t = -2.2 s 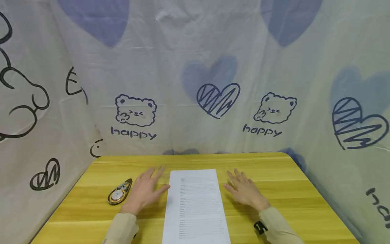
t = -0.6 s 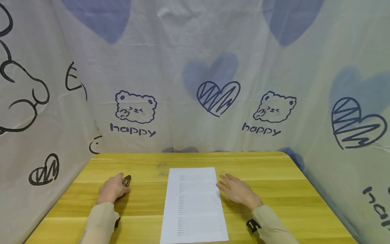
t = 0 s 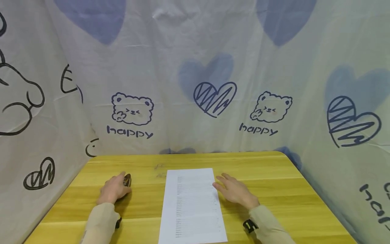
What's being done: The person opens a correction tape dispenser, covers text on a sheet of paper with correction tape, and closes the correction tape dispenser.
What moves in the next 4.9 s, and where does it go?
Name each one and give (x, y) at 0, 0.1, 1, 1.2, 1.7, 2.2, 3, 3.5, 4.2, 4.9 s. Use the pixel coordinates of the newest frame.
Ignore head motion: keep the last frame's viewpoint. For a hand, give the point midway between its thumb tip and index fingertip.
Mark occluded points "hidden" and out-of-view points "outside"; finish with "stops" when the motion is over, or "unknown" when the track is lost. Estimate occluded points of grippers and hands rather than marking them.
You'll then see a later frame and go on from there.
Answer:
correction tape dispenser: (126, 182) (128, 180) (156, 182) (164, 183) (181, 178) (194, 174) (197, 175) (198, 177) (200, 169) (203, 165)
dark correction tape cap: (128, 177) (128, 173) (150, 165) (157, 167) (170, 168) (178, 172) (181, 176) (183, 179) (175, 171) hidden
left hand: (130, 176) (131, 174) (156, 163) (163, 164) (179, 166) (184, 169) (187, 174) (188, 178) (180, 168) (176, 171)
right hand: (213, 177) (211, 177) (197, 180) (193, 181) (188, 175) (194, 167) (191, 171) (192, 175) (195, 167) (198, 164)

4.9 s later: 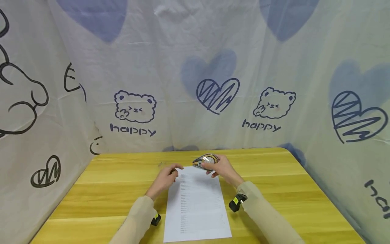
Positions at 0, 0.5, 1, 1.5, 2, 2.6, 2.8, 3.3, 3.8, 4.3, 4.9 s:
correction tape dispenser: (206, 162) (202, 159) (199, 162) (198, 161) (197, 165) (197, 166) (197, 166) (196, 167) stops
left hand: (180, 168) (184, 169) (181, 172) (182, 175) (183, 178) stops
right hand: (201, 161) (197, 159) (195, 164) (194, 163) (194, 166) stops

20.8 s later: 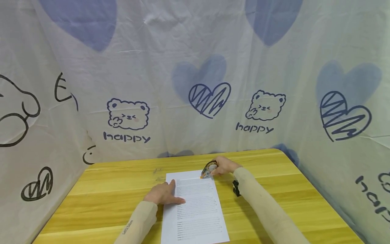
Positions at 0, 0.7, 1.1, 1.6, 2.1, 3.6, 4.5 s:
correction tape dispenser: (210, 169) (212, 166) (212, 167) (212, 169) (211, 172) (204, 171) (201, 173)
left hand: (178, 187) (178, 187) (177, 187) (176, 185) (171, 180) (184, 173) (190, 174)
right hand: (209, 169) (211, 168) (210, 169) (209, 170) (208, 173) (201, 173) (198, 174)

